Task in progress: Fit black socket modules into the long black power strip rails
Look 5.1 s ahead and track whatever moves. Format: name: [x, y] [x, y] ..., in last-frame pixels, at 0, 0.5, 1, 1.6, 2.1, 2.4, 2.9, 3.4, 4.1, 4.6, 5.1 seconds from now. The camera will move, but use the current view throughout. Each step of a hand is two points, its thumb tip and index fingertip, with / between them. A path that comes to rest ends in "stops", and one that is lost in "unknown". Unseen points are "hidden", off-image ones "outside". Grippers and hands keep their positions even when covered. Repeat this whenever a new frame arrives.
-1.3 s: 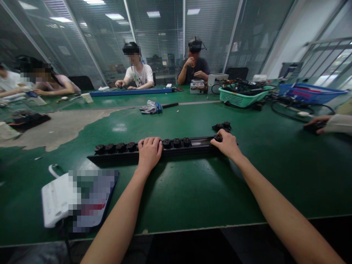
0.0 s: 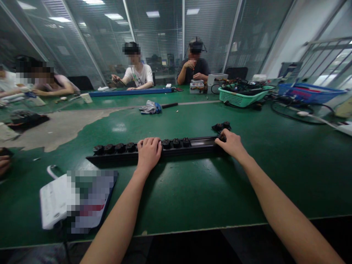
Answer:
black socket module: [223, 138] [225, 137] [226, 137] [228, 136] [232, 136] [233, 136] [236, 135] [241, 136] [246, 141] [234, 133] [231, 129]
right hand: [217, 139]/[220, 138] [218, 138]/[222, 137] [220, 138]/[224, 137] [222, 138]/[227, 136] [225, 138]/[230, 136] [227, 138]/[232, 136] [230, 137]/[235, 136] [234, 137]/[240, 137] [242, 139]/[249, 139] [239, 134]/[238, 130] [237, 133]/[232, 130]

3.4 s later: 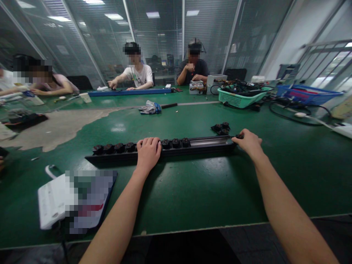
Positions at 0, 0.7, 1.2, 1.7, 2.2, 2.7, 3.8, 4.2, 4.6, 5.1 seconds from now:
black socket module: [240, 136] [245, 142] [233, 133] [229, 129] stops
right hand: [232, 138]/[239, 137] [240, 140]/[248, 140] [238, 134]/[237, 130] [235, 134]/[231, 131] [224, 130]/[221, 130] [182, 146]/[187, 142] [183, 143]/[189, 143] stops

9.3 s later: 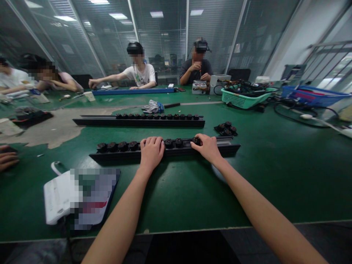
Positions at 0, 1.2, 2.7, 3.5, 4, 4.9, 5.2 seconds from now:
right hand: [192, 142]/[194, 140] [193, 142]/[196, 140] [197, 142]/[198, 141] [197, 142]/[199, 140] stops

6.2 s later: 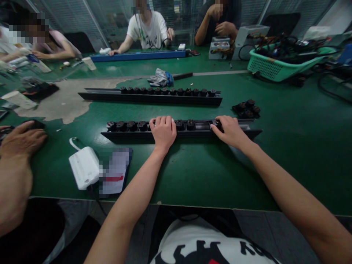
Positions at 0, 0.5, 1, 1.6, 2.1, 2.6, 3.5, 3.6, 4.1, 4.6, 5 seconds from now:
black socket module: [218, 124] [219, 123] [221, 124] [223, 123] [224, 123] [225, 123] [226, 123] [226, 123] [227, 123] [232, 123] [231, 122]
right hand: [212, 127]/[213, 122] [213, 127]/[214, 122] [214, 127]/[215, 122] [216, 126]/[218, 123] [217, 126]/[219, 122] [218, 126]/[220, 123] [219, 126]/[222, 123] [219, 126]/[223, 123] [220, 126]/[224, 123] [224, 126]/[227, 123] [224, 126]/[228, 122]

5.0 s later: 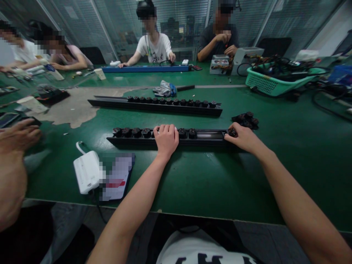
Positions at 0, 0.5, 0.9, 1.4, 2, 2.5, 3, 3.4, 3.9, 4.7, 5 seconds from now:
black socket module: [232, 132] [234, 132] [235, 131] [238, 132] [240, 132] [238, 132] [238, 131] [238, 131] [238, 131] [240, 131] [241, 131]
right hand: [225, 135]/[229, 132] [226, 135]/[230, 132] [227, 135]/[231, 132] [230, 135]/[234, 132] [232, 134]/[236, 133] [231, 133]/[234, 132] [231, 133]/[234, 132] [231, 133]/[234, 132] [230, 133]/[236, 131] [232, 133]/[238, 131] [233, 133]/[239, 131]

